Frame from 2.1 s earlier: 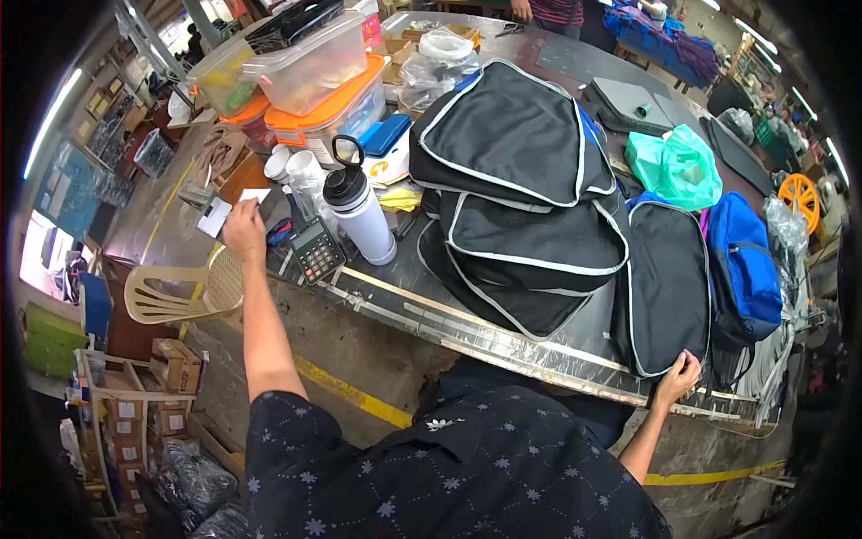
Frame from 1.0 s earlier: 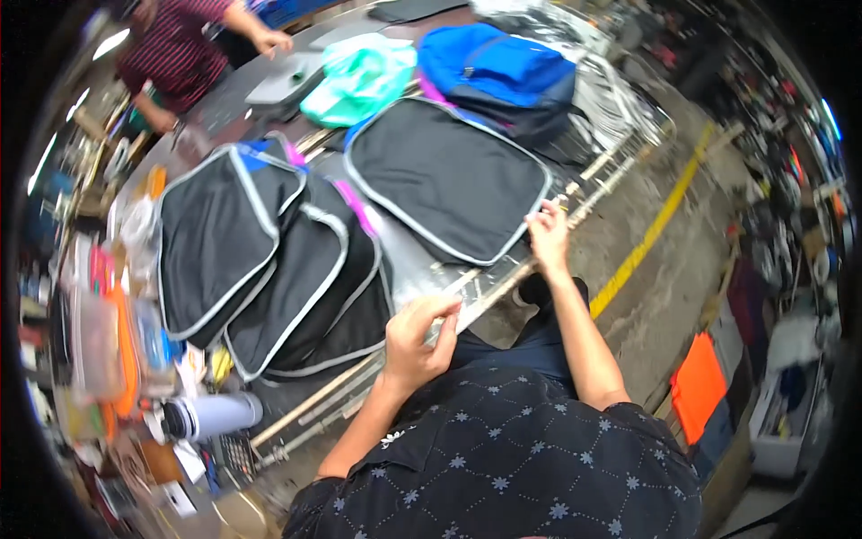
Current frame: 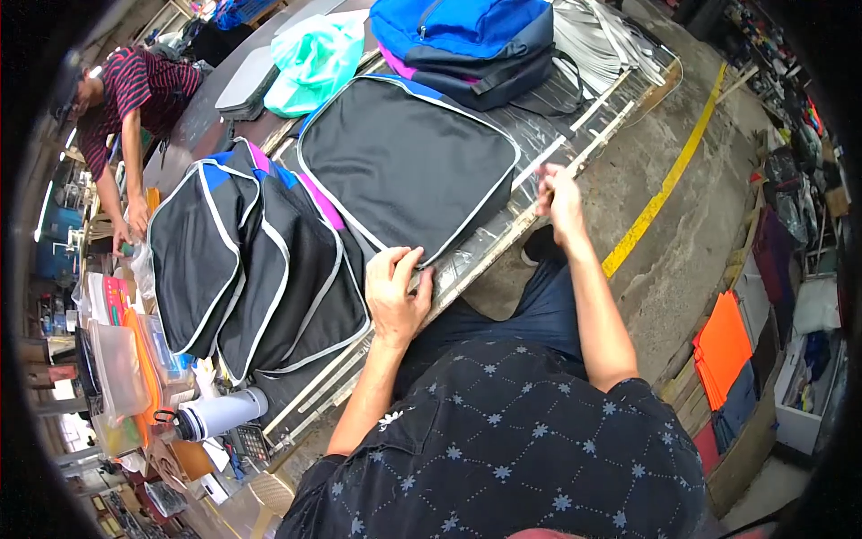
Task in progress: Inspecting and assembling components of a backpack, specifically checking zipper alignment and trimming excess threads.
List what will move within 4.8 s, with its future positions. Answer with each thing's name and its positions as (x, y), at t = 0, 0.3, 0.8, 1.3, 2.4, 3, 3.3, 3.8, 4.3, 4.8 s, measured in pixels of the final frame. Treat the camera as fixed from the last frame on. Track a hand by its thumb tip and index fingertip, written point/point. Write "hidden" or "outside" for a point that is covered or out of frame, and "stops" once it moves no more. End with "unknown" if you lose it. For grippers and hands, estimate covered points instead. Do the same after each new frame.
inside-out black backpack with grey seam binding: (407, 167) (407, 157) (401, 156) (398, 156) (398, 156) (403, 156) (397, 154) stops
small thread snips: (544, 181) (478, 218) (451, 206) (459, 214) (447, 230) (478, 194) (462, 187) (466, 184) stops
left hand: (421, 268)/(417, 254) (421, 243)/(417, 241) (430, 248)/(413, 245) (437, 255)/(428, 252) (440, 258)/(430, 252) (431, 254)/(425, 235) (421, 222)/(403, 194) (431, 219)/(426, 212) (436, 210)/(425, 198) (438, 222)/(429, 219)
right hand: (546, 175)/(534, 169) (455, 228)/(454, 209) (434, 213)/(444, 210) (444, 223)/(448, 205) (450, 236)/(450, 227) (470, 191)/(470, 181) (444, 194)/(458, 196) (445, 191)/(463, 201) stops

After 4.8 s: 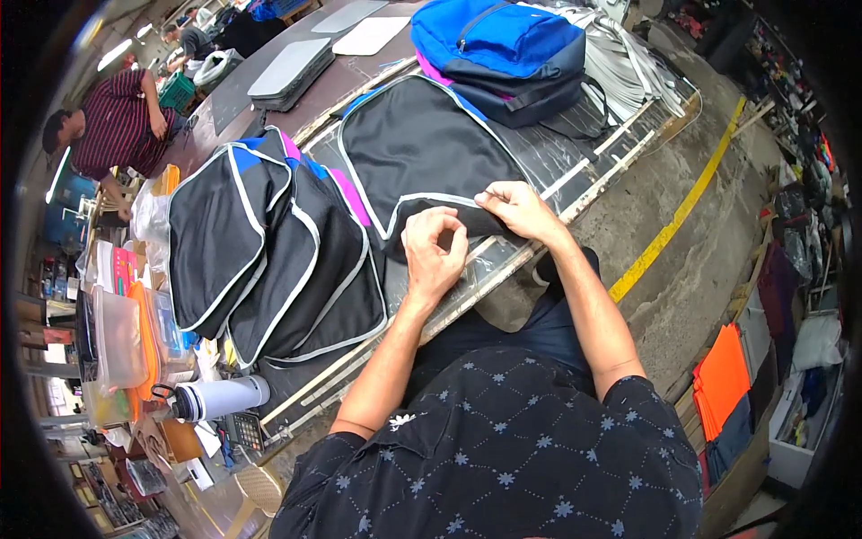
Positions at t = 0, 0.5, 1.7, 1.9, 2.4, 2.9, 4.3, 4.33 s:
small thread snips: (497, 197) (505, 198) (493, 197) (493, 199) (505, 211) hidden (506, 188) (518, 182)
left hand: (465, 228)/(456, 225) (462, 214)/(458, 214) (466, 217)/(456, 208) (467, 215)/(459, 211) (462, 224)/(455, 223) (460, 224)/(455, 221) (438, 235)/(437, 240) (431, 233)/(432, 239)
right hand: (477, 197)/(484, 208) (488, 205)/(494, 185) (479, 203)/(485, 200) (477, 206)/(482, 200) (492, 216)/(500, 201) (483, 222)/(487, 210) (481, 191)/(481, 169) (492, 186)/(494, 164)

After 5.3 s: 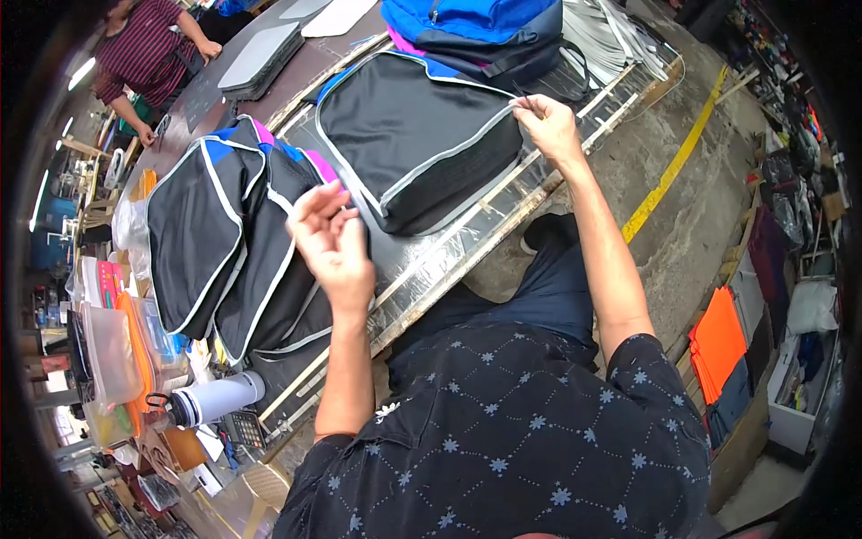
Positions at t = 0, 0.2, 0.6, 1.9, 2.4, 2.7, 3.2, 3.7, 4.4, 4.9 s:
inside-out black backpack with grey seam binding: (418, 139) (422, 133) (431, 131) (434, 151) (435, 168) (430, 164) (497, 175) (495, 176) (485, 158) (424, 136)
small thread snips: (527, 106) (548, 117) (492, 211) hidden hidden (483, 99) (608, 151) (607, 152) (588, 129) (566, 154)
left hand: (355, 211)/(334, 190) (436, 178)/(411, 164) (444, 138)/(447, 144) (489, 278)/(497, 261) (409, 242)/(386, 240) (412, 238)/(382, 226) (397, 237)/(399, 231) (403, 228)/(414, 238) (434, 248)/(430, 285) (452, 222)/(464, 231)
right hand: (513, 110)/(511, 105) (518, 116)/(532, 118) (470, 223)/(482, 196) (555, 163)/(559, 186) (530, 174)/(548, 181) (471, 105)/(484, 91) (585, 142)/(577, 148) (583, 146)/(578, 151) (561, 110)/(558, 111) (500, 168)/(526, 187)

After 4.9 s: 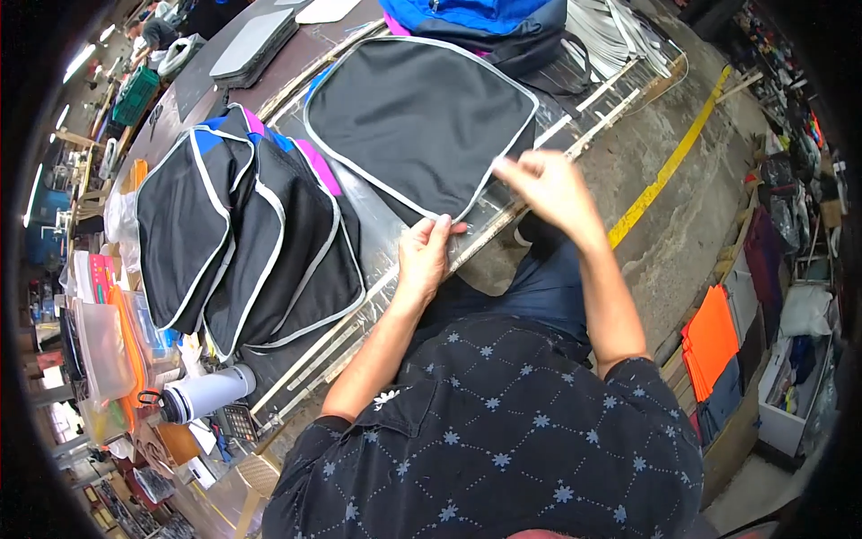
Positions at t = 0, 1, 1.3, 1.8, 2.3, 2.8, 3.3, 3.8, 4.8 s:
small thread snips: (566, 148) (516, 202) (515, 206) (524, 216) (496, 225) (497, 229) (492, 230) (492, 228) (518, 190)
left hand: (446, 214)/(458, 223) (452, 214)/(448, 204) (464, 210)/(465, 199) (458, 205)/(458, 209) (463, 211)/(458, 214) (457, 210)/(455, 213) (459, 212)/(456, 213) (446, 208)/(448, 216) (459, 221)/(478, 239)
right hand: (497, 160)/(523, 181) (489, 198)/(499, 215) (488, 206)/(489, 217) (502, 210)/(511, 192) (485, 227)/(492, 215) (488, 230)/(495, 217) (484, 231)/(490, 220) (483, 231)/(489, 218) (500, 189)/(503, 199)

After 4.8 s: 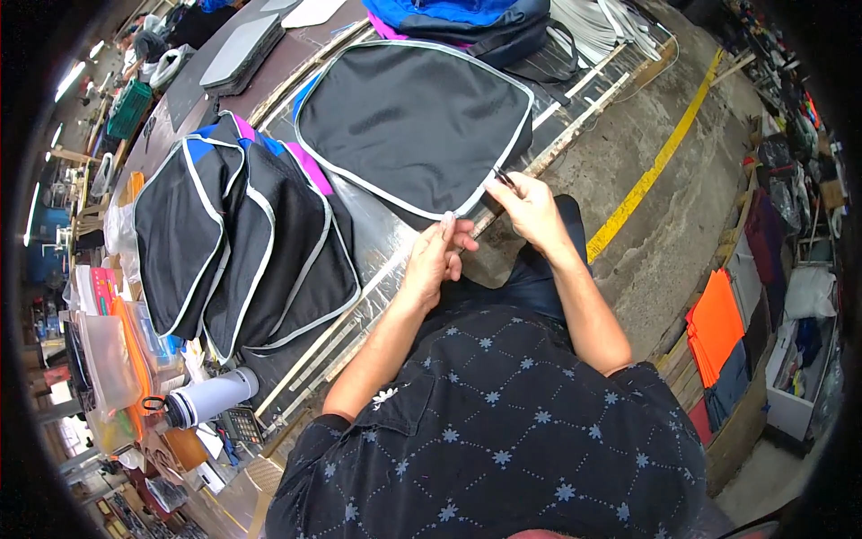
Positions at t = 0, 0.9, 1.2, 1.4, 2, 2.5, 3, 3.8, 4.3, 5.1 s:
small thread snips: (506, 181) (507, 190) (508, 187) (511, 189) (515, 186) (517, 188) (513, 193) (506, 200) (509, 216) (501, 211)
left hand: (448, 214)/(470, 232) (464, 198)/(457, 197) (468, 203)/(463, 193) (473, 200)/(467, 195) (470, 200)/(464, 197) (477, 204)/(474, 201) (470, 194)/(465, 196) (478, 202)/(471, 201) (454, 199)/(455, 201) (471, 206)/(467, 195)
right hand: (488, 180)/(492, 191) (484, 190)/(486, 201) (485, 187)/(488, 198) (486, 188)/(485, 196) (495, 182)/(497, 196) (496, 182)/(498, 199) (502, 187)/(505, 187) (499, 201)/(508, 193) (495, 215)/(506, 204) (487, 214)/(499, 199)

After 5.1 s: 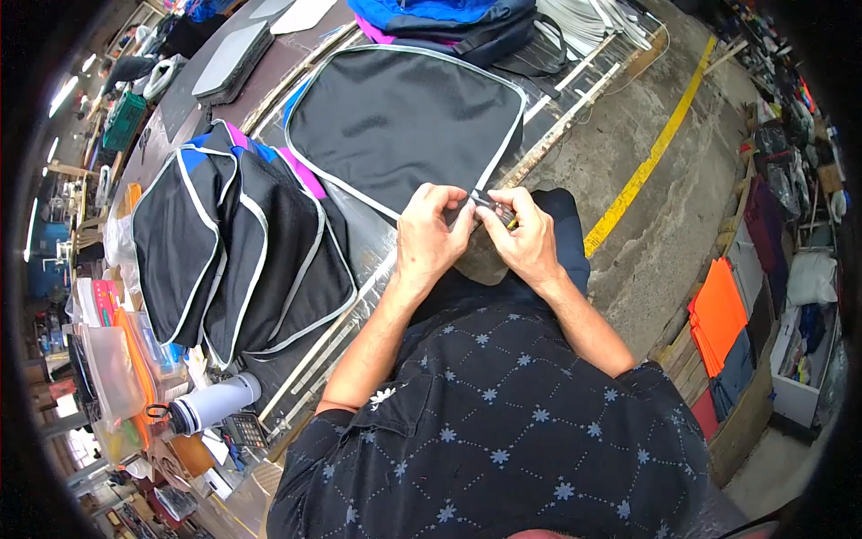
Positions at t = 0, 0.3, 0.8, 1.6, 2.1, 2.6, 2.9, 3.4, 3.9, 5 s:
small thread snips: (494, 208) (493, 210) (493, 207) (484, 222) (497, 212) (493, 217) (489, 218) (483, 218) (486, 227) (505, 202)
left hand: (464, 203)/(460, 192) (462, 201)/(460, 198) (463, 206)/(459, 204) (446, 202)/(444, 204) (425, 199)/(424, 202) (456, 206)/(452, 196) (449, 201)/(446, 203) (451, 206)/(449, 208) (442, 204)/(441, 209) (406, 224)/(426, 243)
right hand: (481, 210)/(492, 195) (480, 212)/(492, 196) (482, 207)/(493, 195) (470, 224)/(479, 211) (482, 214)/(490, 198) (478, 218)/(490, 203) (475, 219)/(487, 203) (473, 217)/(483, 205) (473, 223)/(484, 212) (490, 195)/(493, 206)

